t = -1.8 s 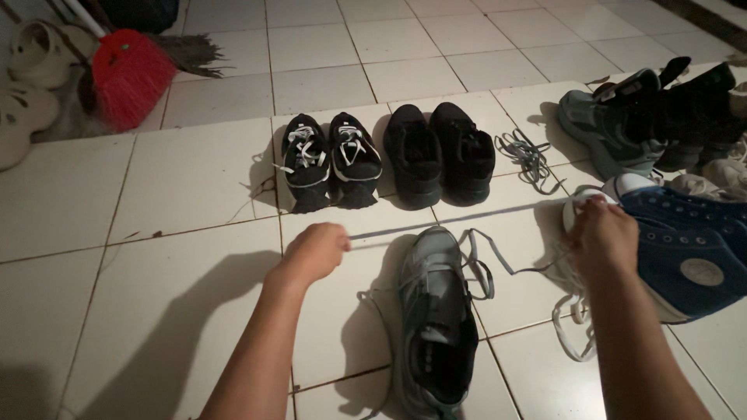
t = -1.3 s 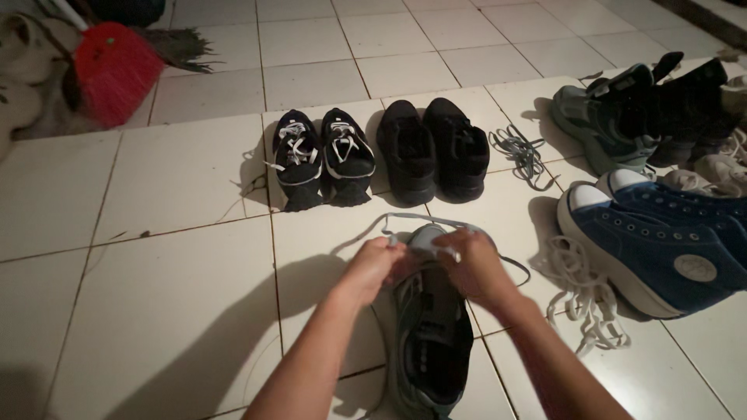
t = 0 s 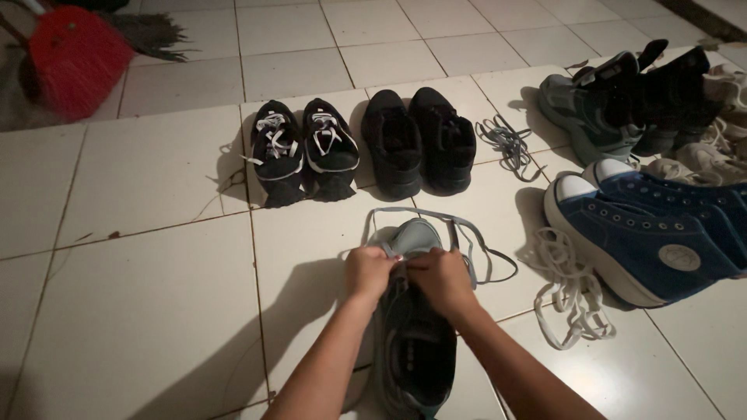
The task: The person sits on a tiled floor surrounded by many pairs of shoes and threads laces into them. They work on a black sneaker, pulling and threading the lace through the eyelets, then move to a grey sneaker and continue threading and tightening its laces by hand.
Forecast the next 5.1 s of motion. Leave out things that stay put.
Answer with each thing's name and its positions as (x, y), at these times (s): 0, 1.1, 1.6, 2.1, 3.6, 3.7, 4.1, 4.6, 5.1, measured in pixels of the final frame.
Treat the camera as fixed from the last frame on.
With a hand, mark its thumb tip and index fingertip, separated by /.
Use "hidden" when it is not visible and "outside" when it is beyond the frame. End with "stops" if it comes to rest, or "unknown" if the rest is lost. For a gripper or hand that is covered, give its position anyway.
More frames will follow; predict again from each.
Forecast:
grey sneaker: (416, 321) (411, 330) (416, 330) (424, 337) (431, 365) (431, 365) (431, 365) (431, 365) (423, 351)
grey shoelace: (441, 217) (445, 223) (444, 223) (446, 225) (456, 270) (457, 275) (457, 276) (455, 273) (456, 290)
left hand: (399, 259)/(391, 269) (401, 262)/(393, 266) (393, 264)/(391, 261) (395, 262)/(396, 262) (434, 209)/(433, 197) (446, 220)/(451, 196) (463, 226)/(464, 215) (451, 215)/(452, 211) (461, 128)/(471, 139)
right hand: (408, 273)/(406, 264) (410, 269)/(405, 260) (411, 273)/(408, 262) (424, 268)/(420, 270) (470, 234)/(464, 210) (466, 234)/(456, 232) (475, 231)/(463, 237) (460, 233)/(456, 232) (397, 310)/(398, 285)

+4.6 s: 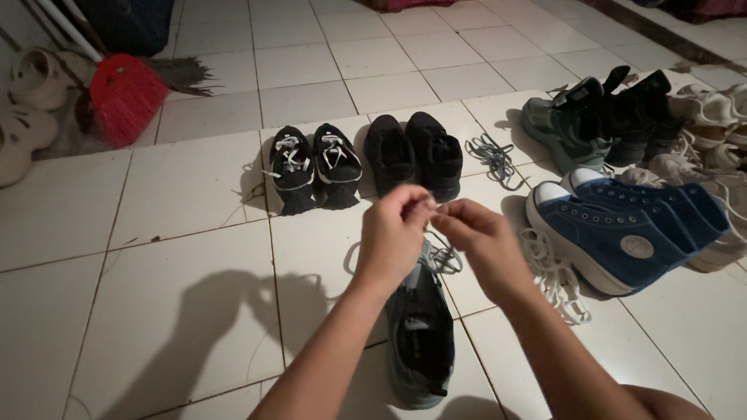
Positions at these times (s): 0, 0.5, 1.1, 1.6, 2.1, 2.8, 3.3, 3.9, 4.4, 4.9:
grey shoelace: (437, 251) (430, 251) (410, 230) (405, 259) (409, 243) (424, 252) (415, 206) (409, 265) (360, 288) (418, 256)
left hand: (430, 204)/(432, 202) (427, 135)/(435, 142) (398, 108)/(406, 116) (385, 145)/(392, 151) (407, 209)/(413, 189) (463, 121)/(449, 91) outside (401, 236)/(401, 237) (408, 272)/(405, 272) (428, 227)/(416, 239)
right hand: (440, 219)/(437, 219) (396, 297)/(397, 277) (435, 247)/(437, 259) (436, 229)/(433, 224) (413, 187)/(415, 194) (419, 291)/(406, 272) (421, 301)/(409, 282) (419, 299)/(416, 288) (414, 302)/(410, 293) (417, 306)/(417, 305)

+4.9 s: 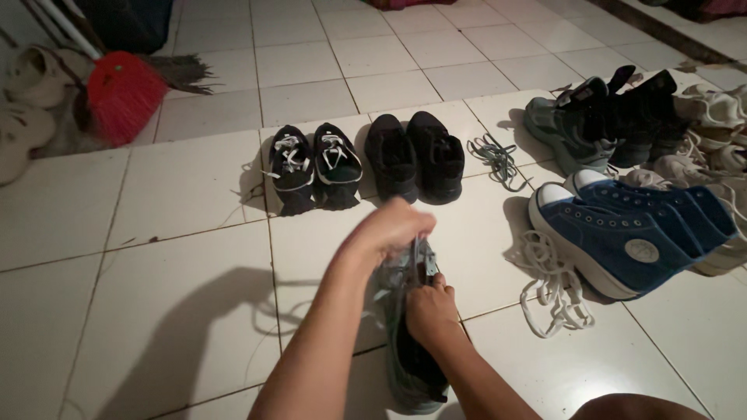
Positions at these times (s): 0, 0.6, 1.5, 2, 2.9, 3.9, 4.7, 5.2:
grey shoelace: (414, 257) (402, 258) (406, 261) (430, 269) (419, 269) (414, 270) (387, 235) (422, 240)
left hand: (424, 228)/(412, 240) (424, 222)/(415, 237) (356, 174)/(363, 200) (290, 265)/(280, 274) (397, 275)/(385, 270) (335, 254)/(327, 245) (319, 163)/(329, 182) (405, 253)/(405, 240)
right hand: (415, 306)/(415, 304) (416, 299)/(407, 283) (465, 230)/(458, 238) (606, 238)/(599, 246) (459, 269)/(453, 263) (521, 239)/(514, 230) (491, 256)/(477, 255) (464, 268)/(456, 272)

